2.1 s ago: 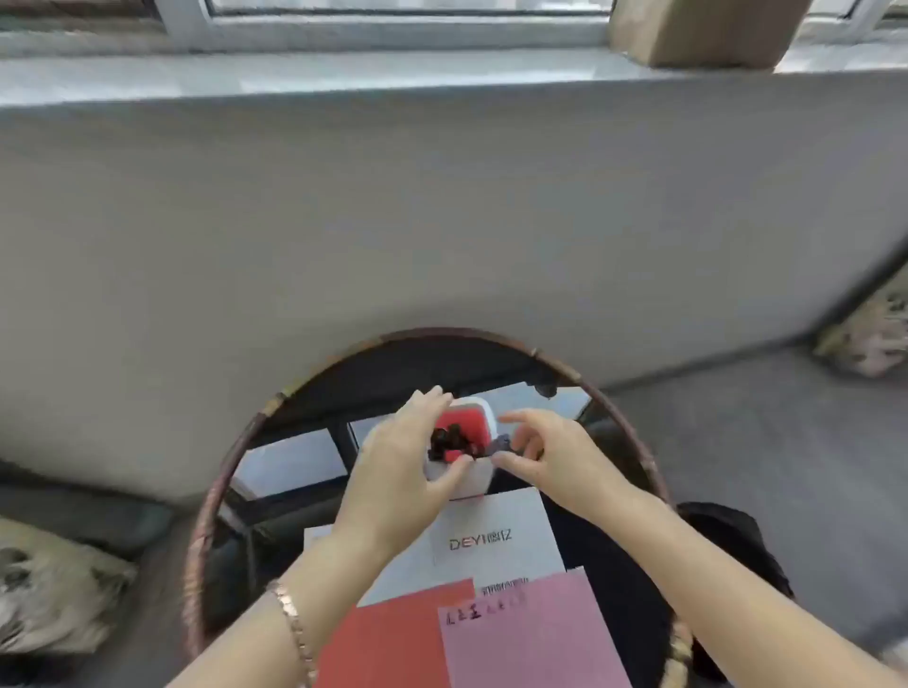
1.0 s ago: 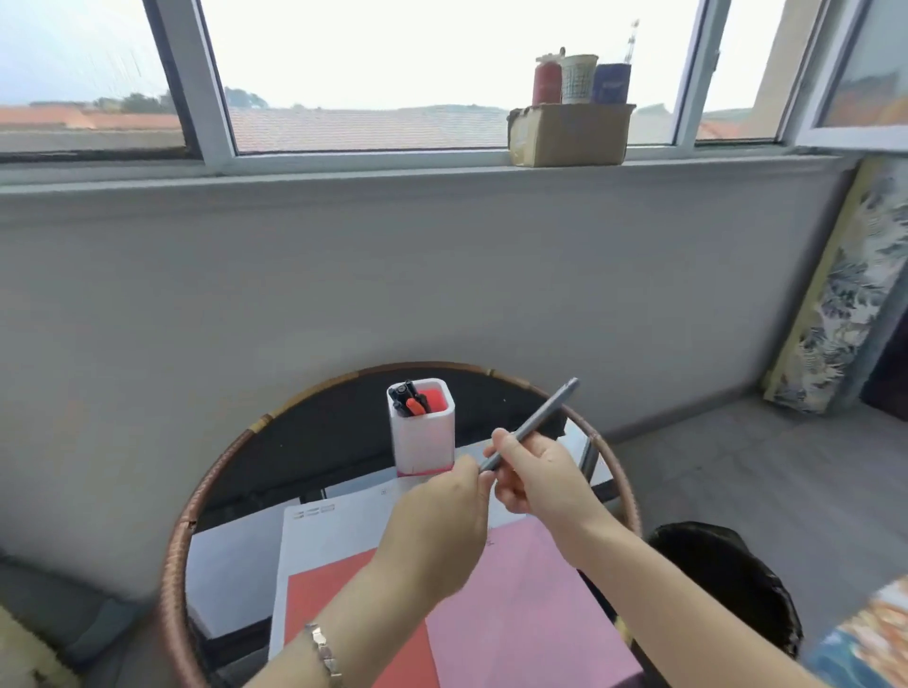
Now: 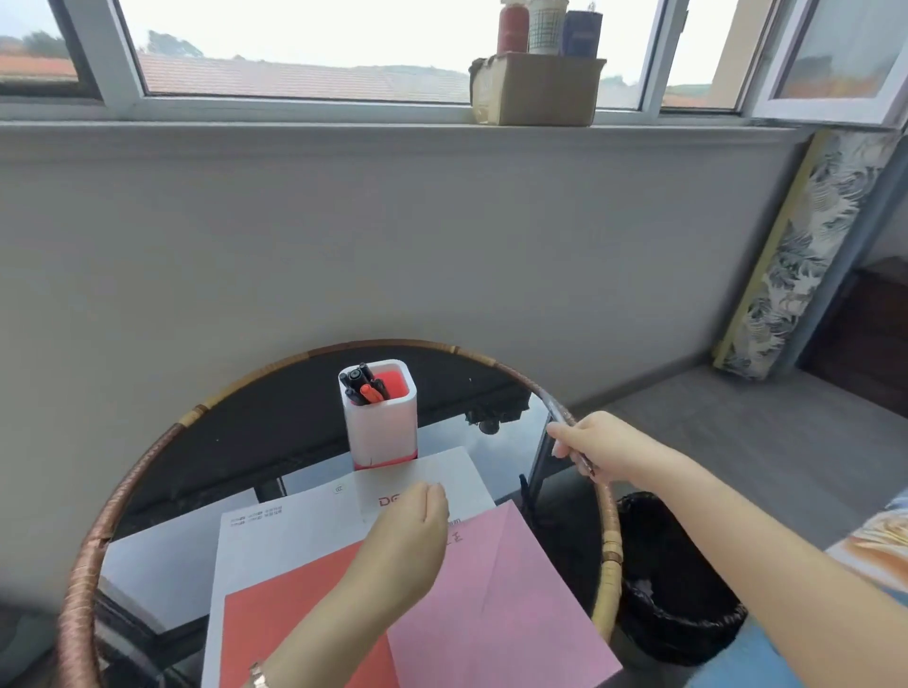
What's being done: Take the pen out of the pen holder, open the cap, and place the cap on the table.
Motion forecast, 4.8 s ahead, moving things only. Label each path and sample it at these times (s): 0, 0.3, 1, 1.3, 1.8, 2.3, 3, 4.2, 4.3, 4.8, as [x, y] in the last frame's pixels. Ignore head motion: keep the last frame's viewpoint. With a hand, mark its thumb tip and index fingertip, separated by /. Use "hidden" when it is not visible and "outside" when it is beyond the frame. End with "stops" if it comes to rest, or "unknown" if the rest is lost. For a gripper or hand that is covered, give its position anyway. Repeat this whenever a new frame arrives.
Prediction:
gray pen: [570, 443] [573, 441] [554, 444] [543, 446] stops
thin black marker: hidden hidden hidden hidden [318, 328] [343, 401] [467, 394] [534, 456] [532, 458] [521, 454]
black marker cap: hidden hidden hidden hidden [413, 312] [332, 406] hidden [505, 468] [515, 467] [510, 483]
left hand: [436, 480]/[446, 513] [502, 465]/[492, 492] [481, 438]/[490, 423] [352, 437]/[368, 424] [333, 409]/[336, 366] [408, 397]/[426, 406] [451, 426]/[451, 455] [504, 461]/[501, 441] [512, 463]/[509, 445] [402, 429]/[413, 429]
right hand: [550, 425]/[559, 460] [553, 453]/[570, 437] [493, 412]/[489, 401] [395, 377]/[376, 363] [411, 322]/[404, 309] [430, 425]/[410, 417] [455, 418]/[449, 445] [527, 449]/[527, 459] [530, 445]/[525, 453] [428, 398]/[423, 386]

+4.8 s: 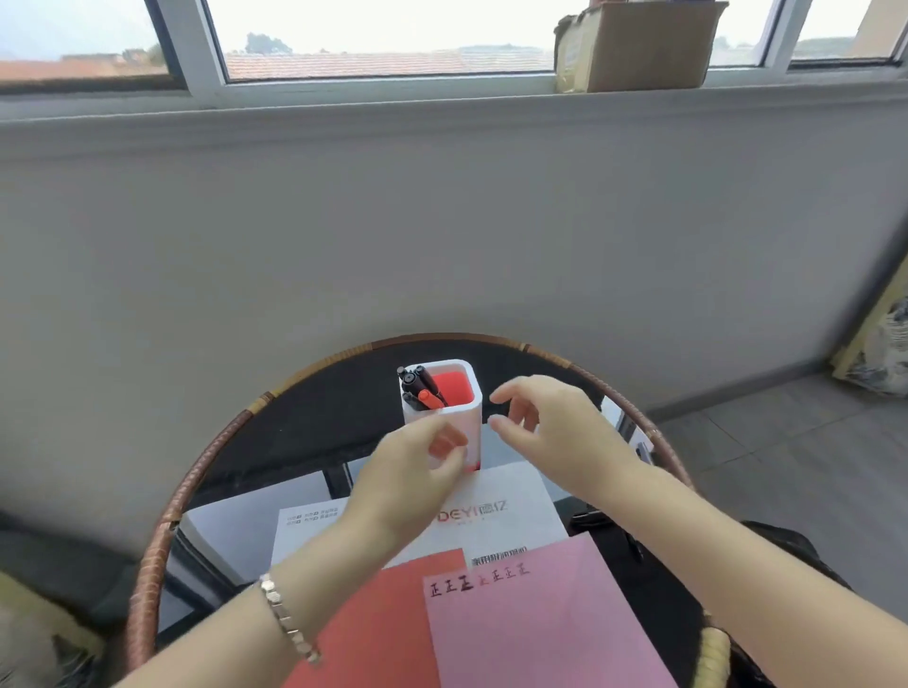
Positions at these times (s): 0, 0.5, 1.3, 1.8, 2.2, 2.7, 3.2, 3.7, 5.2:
red marker: [430, 400] [436, 380] [540, 463] [613, 457] [604, 472] [646, 425] [554, 508] [591, 498] hidden
red marker cap: hidden [409, 360] [485, 468] [510, 508] [535, 547] [462, 495] [487, 514] [554, 496] [556, 509]
left hand: [465, 444]/[477, 445] [383, 432]/[394, 420] [525, 462]/[530, 459] [560, 473]/[570, 512] [568, 503]/[581, 496] [449, 482]/[463, 480] [485, 499]/[506, 490] [553, 481]/[549, 475] [385, 449]/[400, 440]
right hand: [496, 410]/[490, 395] [428, 363]/[430, 363] [589, 446]/[572, 465] [545, 444]/[555, 498] [546, 468]/[576, 506] [610, 419]/[595, 429] [542, 505]/[553, 484] [587, 474]/[583, 480] [410, 368]/[419, 382]

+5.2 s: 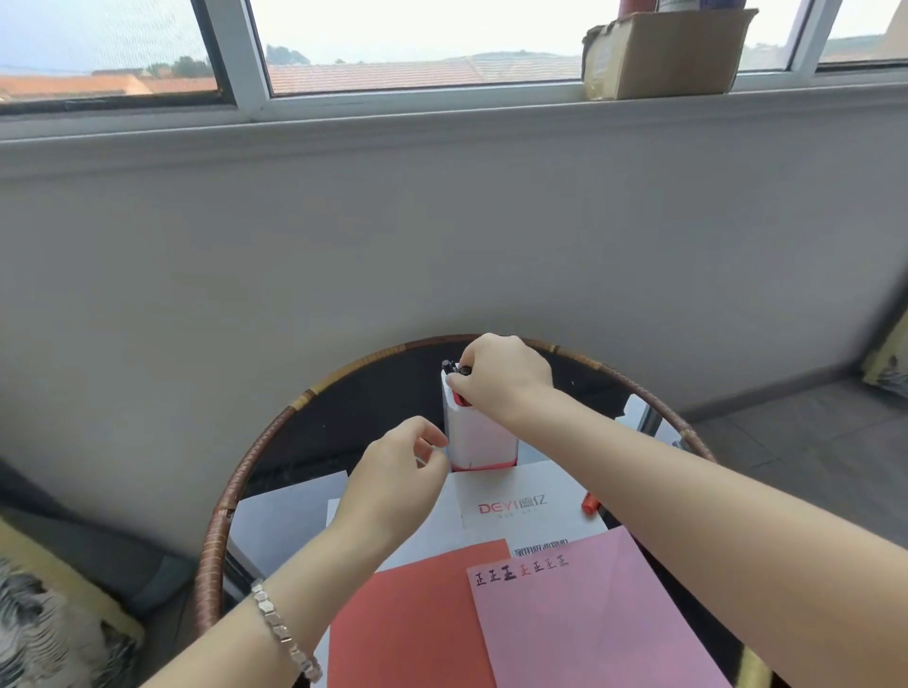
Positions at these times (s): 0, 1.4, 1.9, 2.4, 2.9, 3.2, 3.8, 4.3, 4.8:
thick silver and black marker: [454, 369] [560, 288] [607, 381] [598, 408] [577, 468] [563, 485] [594, 467] [599, 471] [609, 477]
thick black marker cap: hidden [518, 268] [541, 374] [558, 454] [487, 476] [496, 479] [579, 466] [583, 476] [583, 476]
thin black marker: hidden hidden hidden hidden hidden hidden hidden [503, 391] [543, 373]
left hand: [437, 442]/[449, 434] [519, 272]/[508, 261] [580, 412]/[570, 442] [590, 439]/[588, 458] [487, 478]/[490, 444] [504, 475]/[497, 471] [587, 464]/[575, 459] [497, 443]/[500, 434] [552, 377]/[557, 357]
right hand: [456, 366]/[464, 379] [538, 346]/[532, 337] [589, 366]/[580, 392] [579, 400]/[574, 429] [556, 453]/[575, 472] [550, 468]/[553, 439] [590, 441]/[592, 431] [490, 388]/[484, 374] [554, 352]/[536, 342]

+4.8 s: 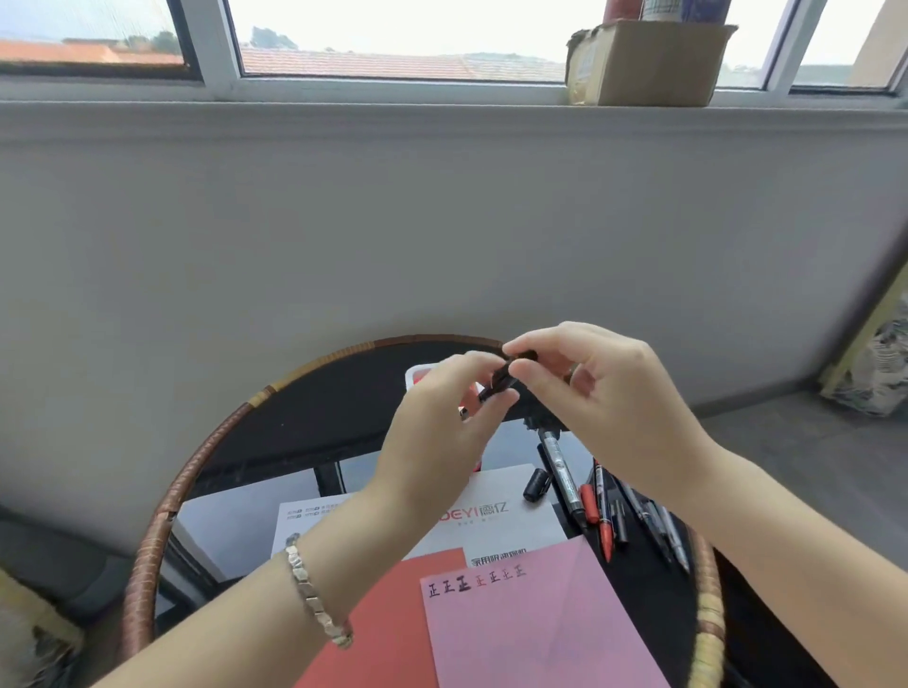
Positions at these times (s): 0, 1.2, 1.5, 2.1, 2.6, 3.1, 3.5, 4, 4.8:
thin black marker: [499, 380] [574, 430] [586, 433] [539, 482] [516, 498] stops
black marker cap: [522, 360] [523, 477] [504, 479] [482, 481] [498, 510] stops
thin black marker: hidden hidden hidden hidden hidden [421, 399] [453, 364] [504, 479] [504, 435]
black marker cap: hidden hidden hidden hidden hidden hidden [469, 334] [480, 478] hidden
left hand: [513, 384]/[519, 363] [538, 449]/[556, 463] [473, 449]/[475, 469] [488, 479]/[485, 480] [460, 467]/[458, 473] [401, 434]/[407, 426] [398, 433]/[405, 417] [488, 480]/[493, 467] [474, 460]/[474, 490]
right hand: [513, 358]/[496, 347] [527, 424]/[518, 448] [563, 407]/[560, 430] [525, 463]/[525, 449] [464, 397]/[455, 370] [426, 399]/[424, 384] [462, 342]/[454, 337] [490, 482]/[472, 464] [475, 445]/[462, 467]

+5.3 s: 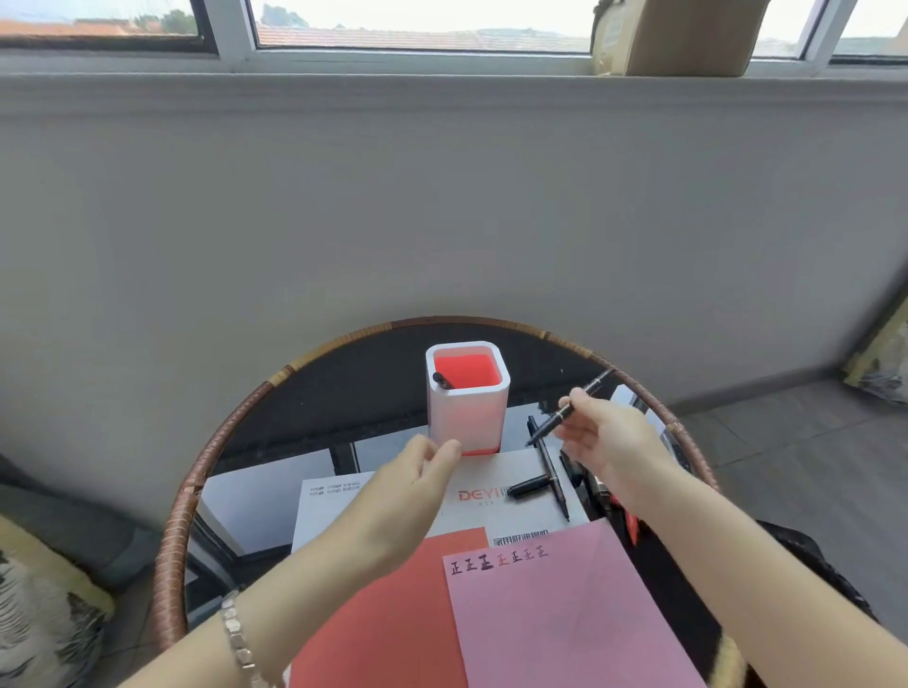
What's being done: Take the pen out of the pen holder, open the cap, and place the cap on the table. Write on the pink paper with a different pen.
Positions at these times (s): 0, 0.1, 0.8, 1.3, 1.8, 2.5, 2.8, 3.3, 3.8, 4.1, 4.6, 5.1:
thin black marker: [567, 409] [546, 456] [533, 469] [534, 478] stops
black marker cap: hidden hidden [467, 475] [508, 493] stops
thin black marker: [443, 380] [443, 380] [443, 380] [443, 380] [458, 339] [556, 449] [577, 472] [605, 481] [660, 492] [695, 522] [604, 514] [622, 514]
black marker cap: hidden hidden hidden hidden hidden [486, 493] [438, 482] [383, 468] [364, 514] stops
left hand: [454, 436]/[453, 467] [409, 471]/[422, 483] [467, 464]/[476, 453] [469, 461]/[472, 456] [416, 403]/[432, 415] [491, 472]/[511, 490] [530, 502]/[525, 500] [391, 467]/[399, 446] [501, 532]/[489, 457] outside/[597, 604] outside/[586, 626] outside/[586, 626]
right hand: [565, 395]/[553, 410] [539, 455]/[542, 462] [525, 444]/[530, 432] [478, 375]/[473, 354] [453, 337]/[447, 320] [531, 435]/[529, 434] [506, 445]/[535, 490] [577, 439]/[608, 480] [628, 451]/[641, 491] [655, 484]/[625, 484] [544, 483]/[552, 517] [564, 500]/[586, 538]

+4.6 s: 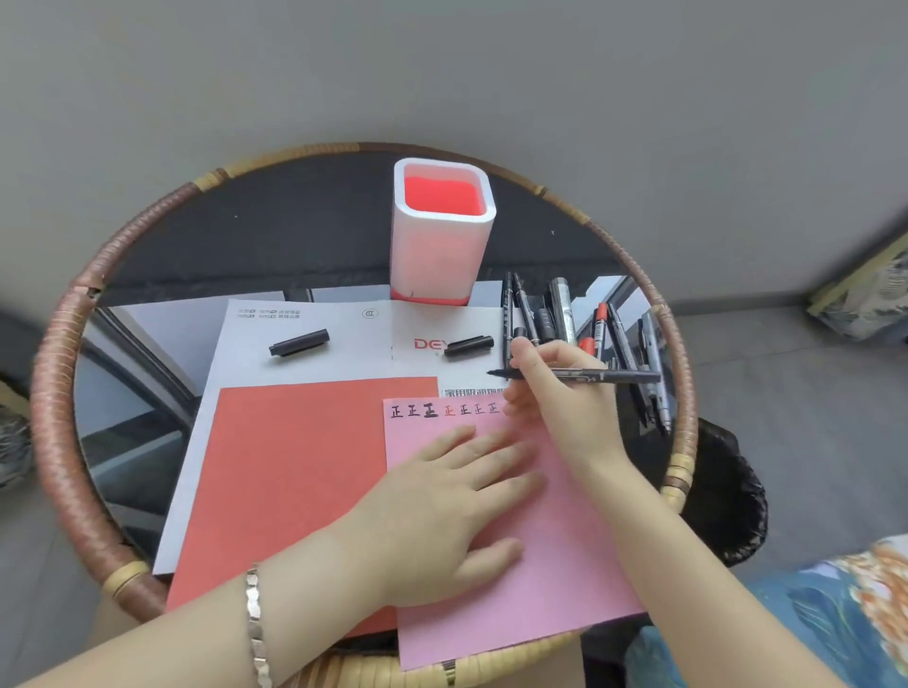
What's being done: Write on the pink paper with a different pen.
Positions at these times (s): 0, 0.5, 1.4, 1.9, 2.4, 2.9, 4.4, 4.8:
thin black marker: [576, 374] [594, 378] [592, 380] [593, 380] [592, 380] [590, 381] [374, 323] [382, 328]
left hand: [516, 540]/[527, 479] [518, 537]/[528, 479] [519, 539]/[529, 481] [520, 539]/[531, 483] [521, 541]/[533, 483] [519, 540]/[533, 482] [456, 536]/[473, 489] [456, 534]/[477, 489]
right hand: [514, 336]/[516, 372] [531, 360]/[548, 398] [532, 364]/[547, 397] [532, 369]/[547, 400] [532, 367]/[548, 398] [530, 371]/[547, 402] [429, 333]/[380, 328] [493, 308]/[459, 302]

